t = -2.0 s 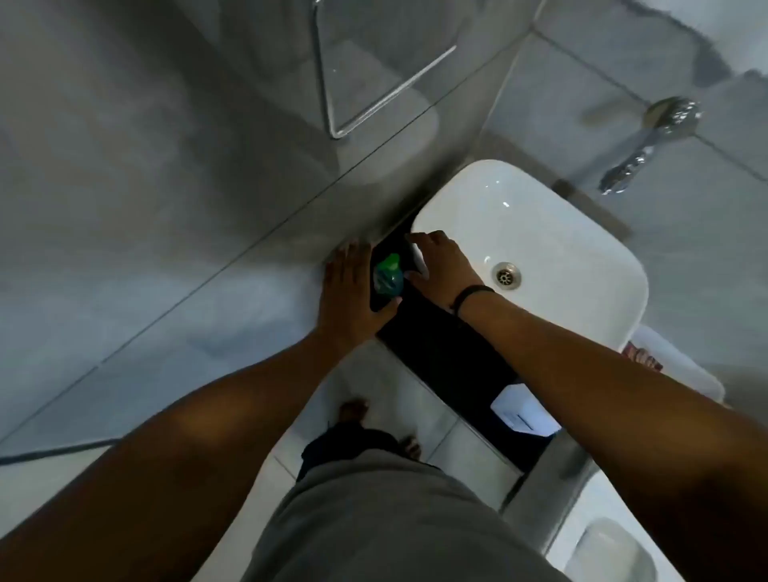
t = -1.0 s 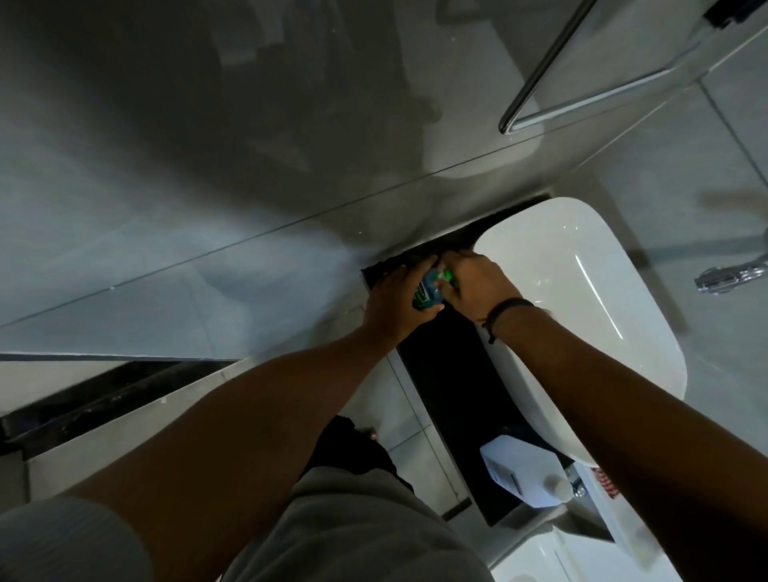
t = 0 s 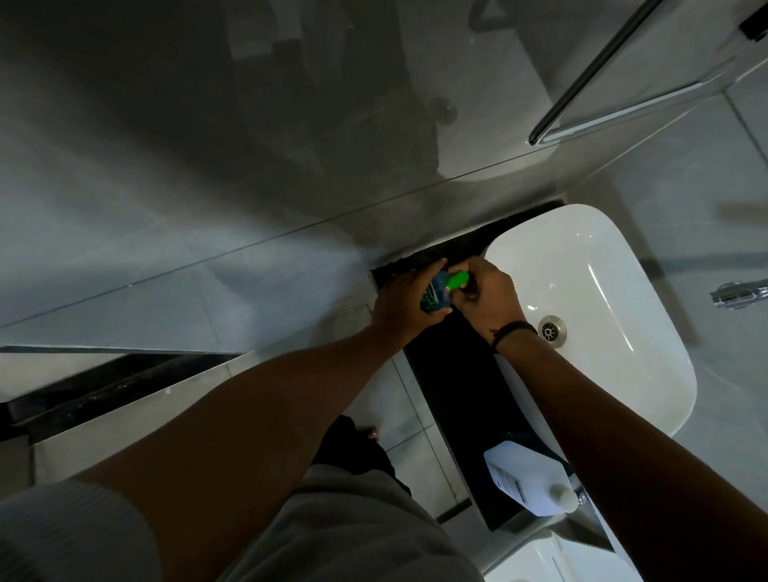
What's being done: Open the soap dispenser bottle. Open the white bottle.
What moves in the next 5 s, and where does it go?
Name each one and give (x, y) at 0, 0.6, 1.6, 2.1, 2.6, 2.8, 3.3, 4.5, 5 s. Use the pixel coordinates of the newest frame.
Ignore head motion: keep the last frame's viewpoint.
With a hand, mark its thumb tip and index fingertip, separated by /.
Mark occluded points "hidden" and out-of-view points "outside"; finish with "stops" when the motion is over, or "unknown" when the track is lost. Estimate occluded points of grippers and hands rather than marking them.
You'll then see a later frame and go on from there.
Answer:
green pump head with tube: (457, 281) (463, 280) (455, 345) (474, 352) (500, 382) stops
white plastic bottle: (529, 479) (529, 479) (529, 479) (529, 479) (529, 479) (524, 469) (519, 464) (524, 462) (517, 459)
small white bottle cap: (566, 500) (566, 500) (566, 500) (566, 500) (556, 495) (545, 483) (542, 476) (583, 488) (526, 486)
left hand: (450, 309)/(437, 261) (450, 310)/(437, 260) (445, 319)/(433, 259) (450, 404)/(438, 338) (517, 511)/(524, 431) (518, 506)/(532, 433) (520, 497)/(528, 425) (519, 498)/(531, 427) (513, 504)/(514, 415)
right hand: (453, 293)/(455, 270) (450, 291)/(451, 271) (445, 360)/(458, 347) (475, 373)/(489, 367) (546, 496)/(559, 486) (536, 484)/(547, 471) (542, 492)/(541, 454) (567, 496)/(578, 482) (515, 488)/(529, 496)

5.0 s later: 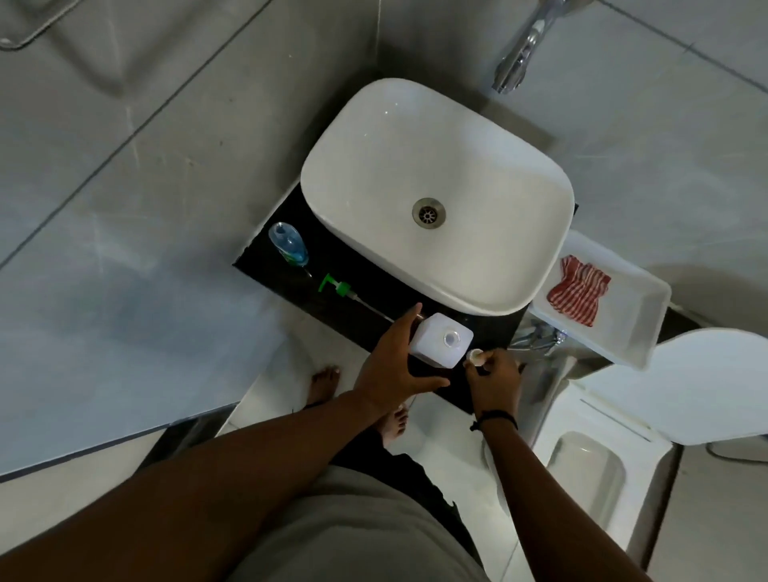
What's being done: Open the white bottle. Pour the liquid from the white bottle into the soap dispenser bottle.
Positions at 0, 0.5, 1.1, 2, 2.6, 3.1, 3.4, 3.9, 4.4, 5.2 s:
blue soap dispenser bottle: (288, 244) (288, 244) (293, 242) (325, 253) (319, 241) (306, 237) (305, 236) (310, 236) (313, 233) (322, 226)
white plastic bottle: (440, 341) (440, 341) (449, 333) (447, 187) (444, 150) (427, 142) (418, 135) (419, 125) (424, 117) (431, 105)
left hand: (448, 380)/(415, 307) (311, 297)/(261, 263) (321, 259)/(295, 229) (358, 286)/(330, 218) (355, 276)/(316, 196) (346, 274)/(303, 190) (343, 270)/(300, 187) (345, 267)/(304, 187) (347, 264)/(305, 183) (354, 259)/(315, 178)
right hand: (466, 366)/(478, 364) (396, 359)/(464, 343) (410, 337)/(466, 321) (444, 242)/(462, 134) (461, 193)/(454, 69) (454, 183)/(428, 43) (450, 173)/(416, 31) (454, 159)/(410, 7) (458, 148)/outside (480, 125)/outside

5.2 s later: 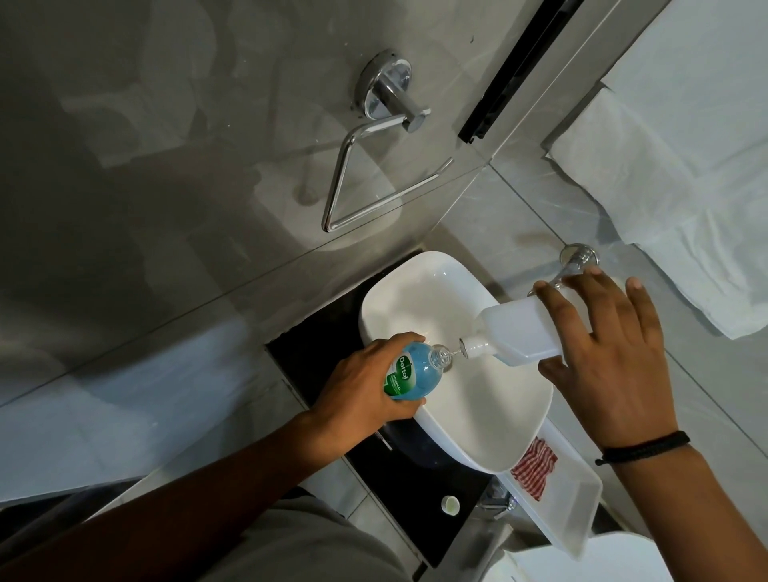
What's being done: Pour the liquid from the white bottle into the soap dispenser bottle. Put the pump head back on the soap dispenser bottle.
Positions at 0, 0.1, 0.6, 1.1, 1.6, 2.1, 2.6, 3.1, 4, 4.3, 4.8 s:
blue soap dispenser bottle: (414, 371) (416, 371) (422, 370) (427, 367) (427, 363) (391, 364) (332, 355) stops
green pump head with tube: (385, 442) (385, 442) (385, 442) (385, 442) (385, 442) (385, 442) (385, 442) (385, 442) (380, 325) (358, 311) (337, 336)
white plastic bottle: (523, 330) (524, 329) (527, 326) (530, 317) (522, 321) (505, 402) (446, 480) (441, 470) (422, 475) stops
left hand: (425, 402)/(417, 333) (427, 402)/(418, 332) (434, 400)/(424, 331) (440, 396)/(429, 328) (440, 393)/(430, 326) (408, 395)/(399, 338) (349, 377)/(335, 339) (348, 380)/(325, 333) (343, 377)/(326, 336) stops
right hand: (549, 353)/(555, 279) (549, 353)/(556, 277) (556, 348)/(557, 270) (573, 332)/(557, 262) (562, 319)/(548, 270) (463, 430)/(514, 382) (406, 485)/(452, 485) (396, 481)/(445, 481) (377, 339)/(389, 327) (355, 324)/(362, 313) (318, 350)/(340, 341)

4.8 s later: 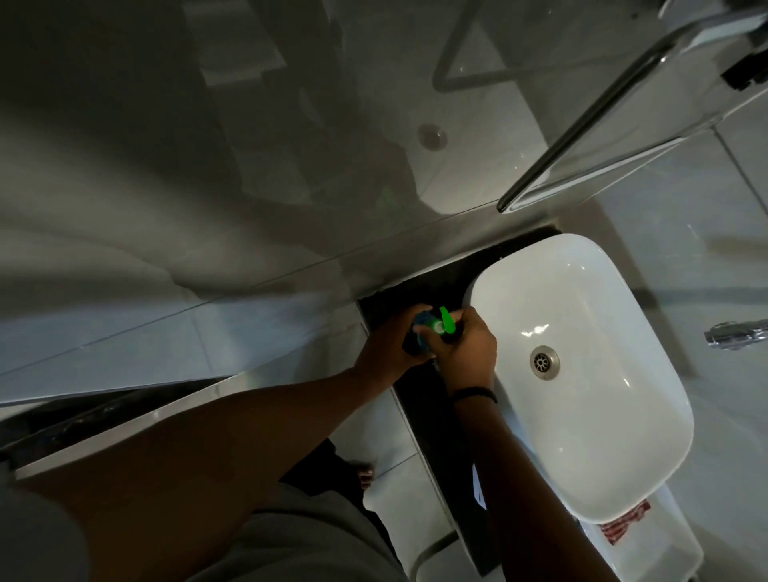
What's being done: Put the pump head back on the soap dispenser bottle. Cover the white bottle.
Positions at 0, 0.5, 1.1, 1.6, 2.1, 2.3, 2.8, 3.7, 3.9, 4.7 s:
white plastic bottle: (479, 486) (479, 486) (479, 486) (479, 486) (479, 486) (479, 486) (479, 486) (479, 486) (479, 486) (532, 517)
small white bottle cap: (514, 528) (514, 528) (514, 528) (514, 528) (514, 528) (514, 528) (514, 528) (514, 528) (514, 528) (598, 573)
left hand: (431, 354)/(426, 310) (438, 355)/(420, 308) (443, 354)/(420, 307) (444, 353)/(425, 309) (443, 349)/(423, 308) (444, 346)/(421, 304) (444, 346)/(423, 303) (463, 412)/(419, 350) (487, 513)/(481, 433) (519, 534)/(517, 466)
right hand: (417, 328)/(443, 325) (446, 332)/(429, 317) (455, 343)/(436, 316) (434, 329)/(451, 318) (433, 348)/(436, 316) (438, 333)/(443, 315) (448, 329)/(441, 316) (527, 404)/(530, 383) (611, 539)/(611, 542) (581, 567)/(599, 564)

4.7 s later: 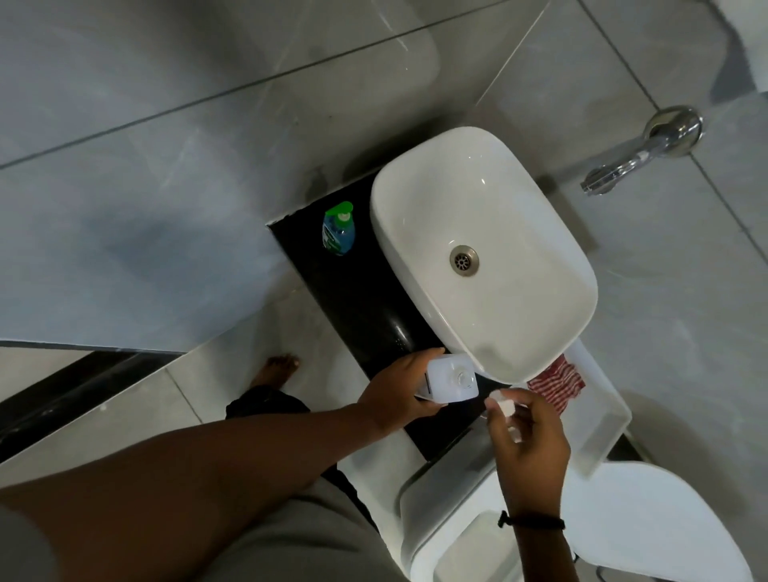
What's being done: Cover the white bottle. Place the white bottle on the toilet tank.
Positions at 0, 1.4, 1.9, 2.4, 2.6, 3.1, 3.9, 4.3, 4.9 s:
white plastic bottle: (448, 378) (434, 376) (433, 374) (434, 371) (435, 367) (441, 386) (598, 450) (603, 422) (607, 416)
small white bottle cap: (504, 406) (454, 384) (453, 381) (459, 374) (460, 371) (473, 387) (653, 459) (654, 427) (660, 419)
left hand: (446, 405)/(440, 348) (433, 405)/(423, 351) (429, 402)/(423, 351) (434, 393)/(427, 352) (437, 403)/(419, 341) (392, 389)/(411, 338) (520, 430)/(535, 379) (512, 431)/(532, 382) (508, 430)/(528, 381)
right hand: (490, 405)/(504, 398) (451, 399)/(447, 371) (432, 380)/(465, 377) (440, 357)/(466, 374) (429, 369)/(470, 366) (424, 372)/(447, 400) (592, 438)/(605, 464) (600, 410)/(616, 436) (551, 363)/(572, 368)

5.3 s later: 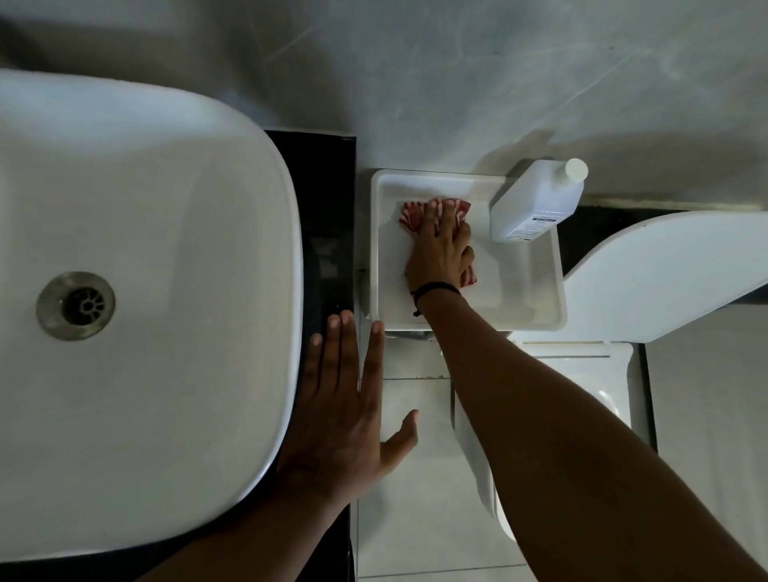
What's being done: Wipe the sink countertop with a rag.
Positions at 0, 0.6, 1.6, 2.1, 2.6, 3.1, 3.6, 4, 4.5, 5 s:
red and white checked rag: (438, 234) (383, 380) (251, 503) (141, 503) outside (147, 528) (304, 499) (109, 518) (175, 509) (310, 516)
left hand: (414, 413)/(372, 326) (374, 506)/(351, 417) outside outside outside outside outside outside outside outside
right hand: (421, 249)/(436, 206) (378, 423)/(408, 347) (214, 541)/(241, 472) (61, 523)/(131, 463) outside (98, 579)/(103, 508) (264, 527)/(289, 466) (42, 557)/(65, 483) (90, 527)/(168, 480) (261, 533)/(316, 485)

